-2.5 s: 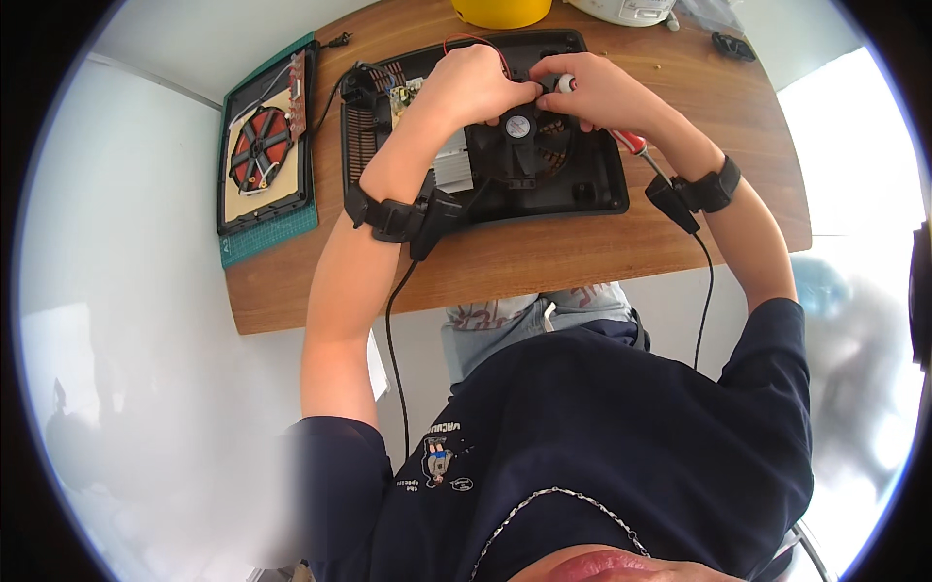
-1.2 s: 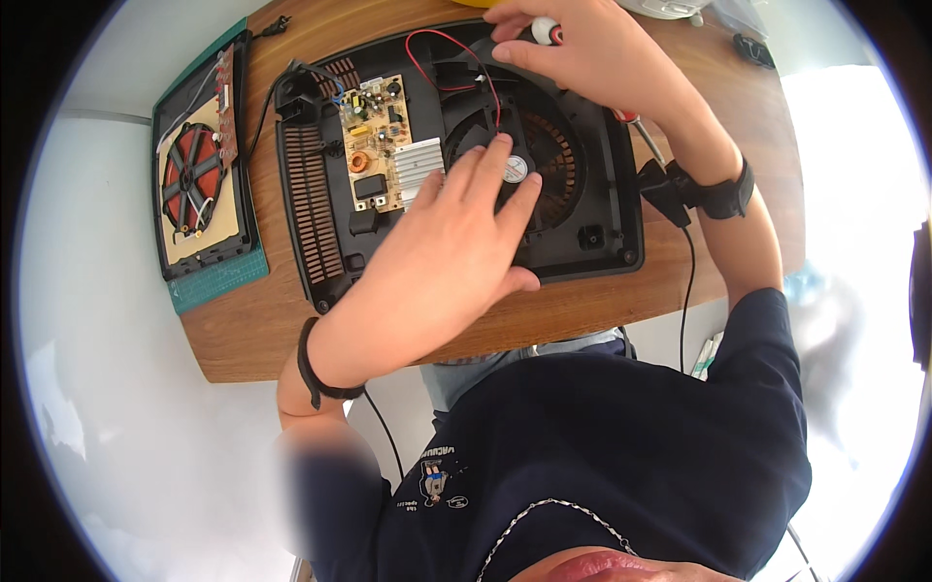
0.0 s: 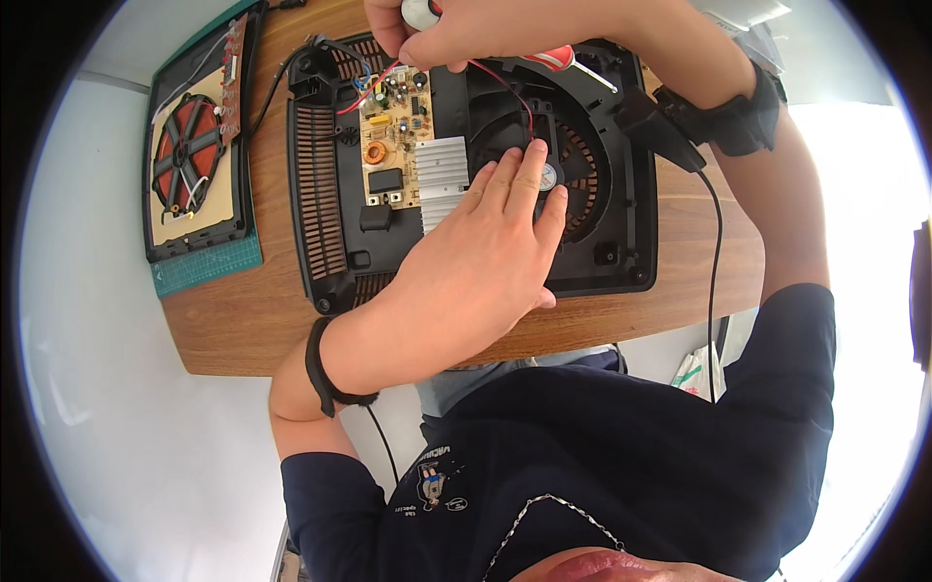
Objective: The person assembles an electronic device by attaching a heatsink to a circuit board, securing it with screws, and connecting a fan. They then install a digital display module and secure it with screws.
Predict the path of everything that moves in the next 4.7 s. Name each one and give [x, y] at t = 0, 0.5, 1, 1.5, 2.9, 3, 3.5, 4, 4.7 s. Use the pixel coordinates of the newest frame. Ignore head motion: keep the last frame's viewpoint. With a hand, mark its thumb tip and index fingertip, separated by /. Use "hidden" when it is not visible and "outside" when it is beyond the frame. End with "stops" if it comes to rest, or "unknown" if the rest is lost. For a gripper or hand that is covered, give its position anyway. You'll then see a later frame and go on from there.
screwdriver with stars-and-stripes handle: [545, 55] [608, 33] [726, 143] [745, 150] [704, 154] [705, 153] [710, 152] [712, 150] [797, 133]
small silver screw: hidden hidden hidden hidden hidden hidden hidden [306, 37] [545, 73]
left hand: [545, 288]/[555, 190] [554, 275]/[563, 190] [522, 236]/[556, 175] [522, 251]/[555, 176] [274, 30]/[276, 26] [280, 44]/[282, 39] [286, 66]/[288, 58] [299, 38]/[298, 31] [514, 78]/[538, 50]
right hand: [437, 49]/[421, 41] outside [700, 64]/[692, 44] [750, 77]/[742, 74] [698, 80]/[682, 70] [702, 82]/[684, 72] [713, 84]/[690, 73] [715, 79]/[703, 72] unknown

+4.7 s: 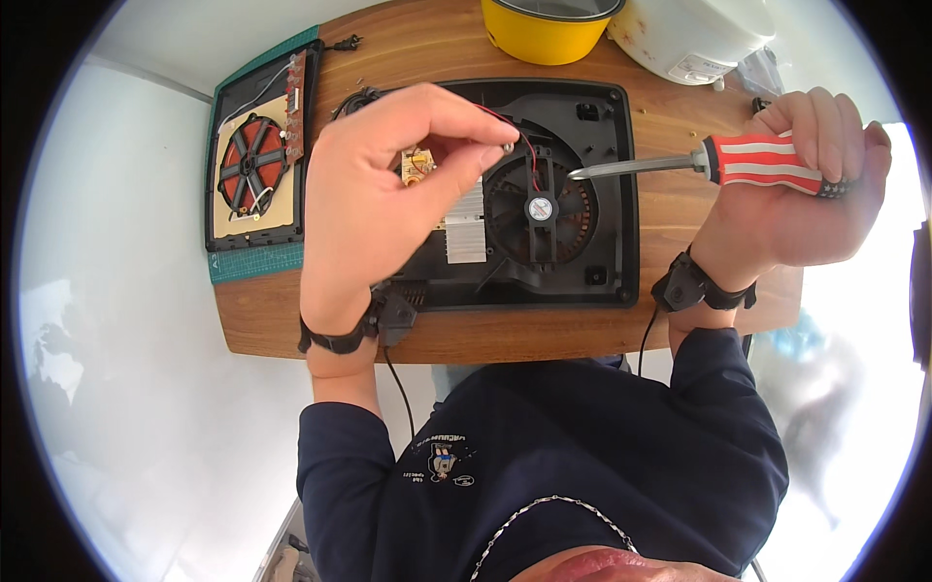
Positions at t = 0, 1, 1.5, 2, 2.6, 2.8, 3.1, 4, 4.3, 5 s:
screwdriver with stars-and-stripes handle: [735, 160] [711, 148] [622, 144] [572, 126] [564, 124] [558, 127] [564, 143] [536, 122] stops
small silver screw: [508, 147] [547, 163] [541, 152] [538, 149] [534, 146] [532, 147] [560, 191] [520, 179] stops
left hand: [489, 152]/[502, 133] [526, 171]/[534, 151] [538, 160]/[548, 137] [535, 141]/[544, 132] [533, 136]/[538, 127] [531, 138]/[537, 126] [473, 145]/[489, 107] [338, 124]/[337, 91] [344, 128]/[341, 93] [350, 73]/[344, 75]
right hand: [878, 144]/[857, 180] [873, 143]/[846, 185] [694, 75]/outside [561, 81]/[578, 24] [546, 83]/[565, 25] [540, 89]/[553, 31] [549, 103]/[541, 27] [555, 69]/[510, 17] [536, 65]/[508, 4] [549, 71]/[529, 21]

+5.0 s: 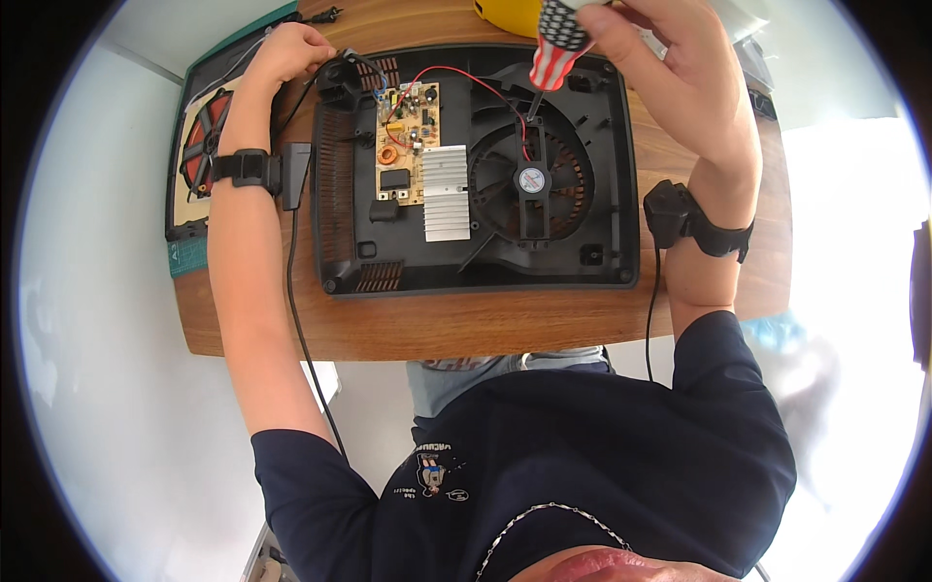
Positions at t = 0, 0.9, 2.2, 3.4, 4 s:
small silver screw: hidden [332, 11] [402, 12] [424, 20] [433, 26]
left hand: [331, 50]/[324, 52] outside [394, 16]/[396, 14] [411, 29]/[410, 24] [422, 32]/[421, 25]
right hand: [564, 8]/outside [570, 62]/outside [564, 45]/outside [562, 62]/outside [567, 37]/outside

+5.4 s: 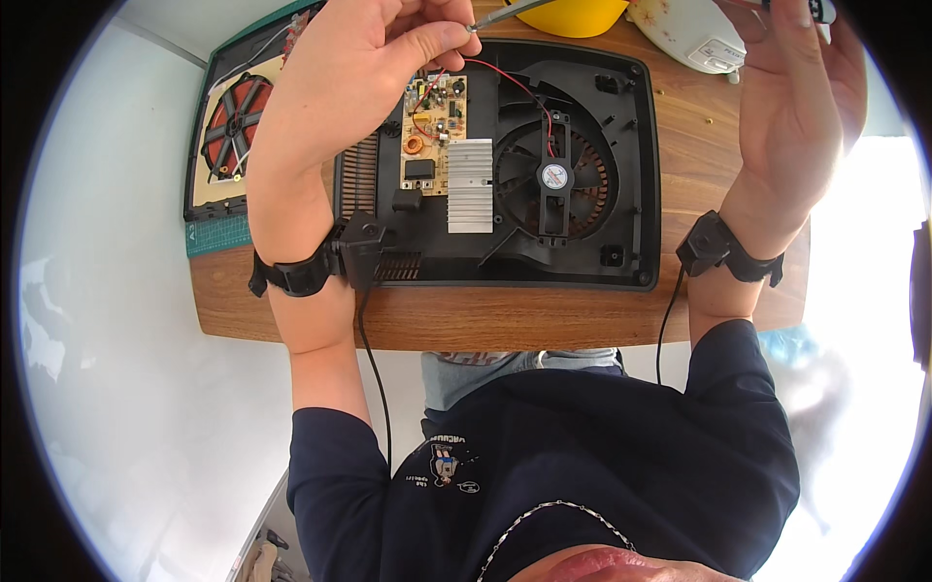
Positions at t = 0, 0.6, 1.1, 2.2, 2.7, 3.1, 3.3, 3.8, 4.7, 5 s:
screwdriver with stars-and-stripes handle: [561, 1] [662, 22] [624, 191] [609, 223] [615, 236] [614, 248] [592, 243] [596, 242] [595, 244] [601, 256]
small silver screw: [470, 29] [502, 72] [555, 232] [556, 238] [554, 243] [552, 250] [551, 255] [548, 274] hidden hidden
left hand: [462, 30]/[464, 24] [495, 88]/[501, 70] [549, 226]/[557, 212] [546, 235]/[554, 223] [550, 239]/[553, 220] [546, 240]/[537, 207] [553, 239]/[553, 214] [529, 187]/[563, 158] [548, 285]/[630, 164] [562, 260]/[614, 153]

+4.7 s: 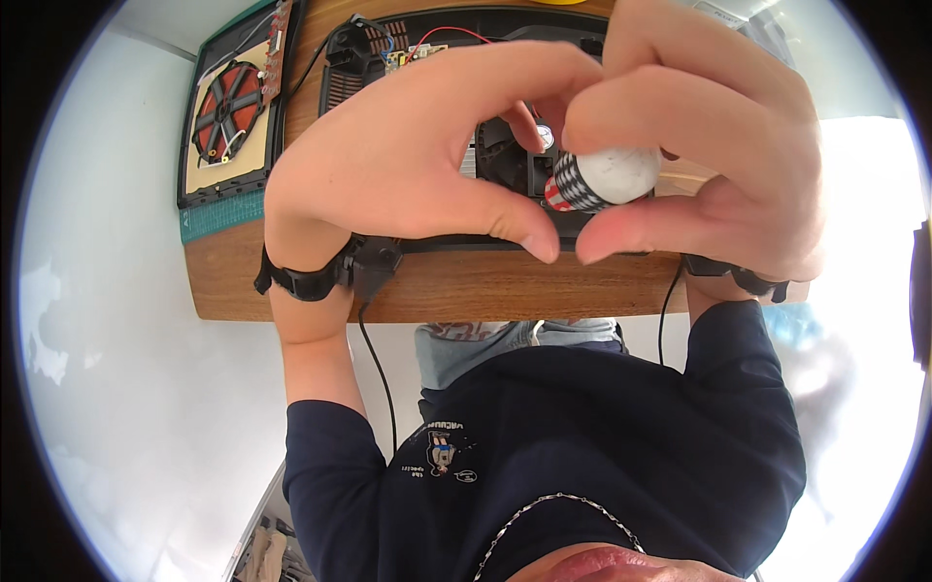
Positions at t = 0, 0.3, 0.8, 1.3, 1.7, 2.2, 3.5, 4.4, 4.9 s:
screwdriver with stars-and-stripes handle: [577, 183] [584, 195] [580, 162] [594, 180] [589, 162] [595, 174] [594, 167] hidden hidden
left hand: [531, 237]/[612, 100] [544, 206]/[594, 91] [532, 211]/[580, 102] [544, 210]/[557, 50] [532, 221]/[584, 89] [590, 208]/[627, 85] [589, 218]/[644, 72] [510, 198]/[529, 143] [528, 209]/[553, 145]
right hand: [621, 212]/[602, 140] [607, 223]/[573, 169] [555, 166]/[545, 94] [594, 219]/[586, 135] [583, 217]/[587, 117] [553, 166]/[563, 103] [635, 200]/[604, 126] unknown

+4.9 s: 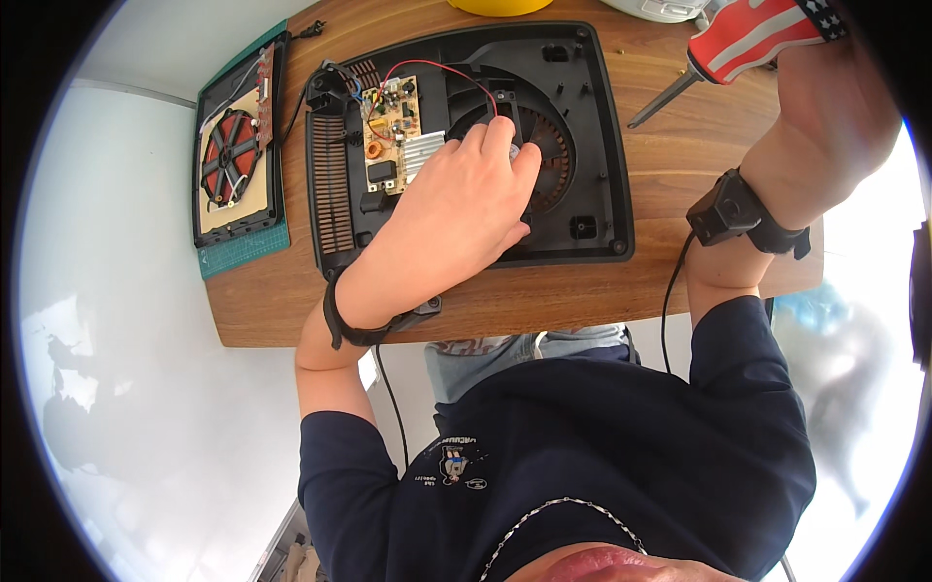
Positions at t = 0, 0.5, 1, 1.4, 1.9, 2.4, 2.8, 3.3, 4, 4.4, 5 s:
screwdriver with stars-and-stripes handle: hidden hidden hidden [504, 85] [424, 69] [422, 69] [428, 72] [434, 77] stops
left hand: [507, 225]/[521, 160] [514, 218]/[536, 162] [525, 184]/[528, 127] [515, 94]/[510, 46] [418, 20]/[433, 10] [423, 21]/[433, 10] [434, 24]/[440, 14] [448, 27]/[451, 17] [449, 33]/[450, 23] stops

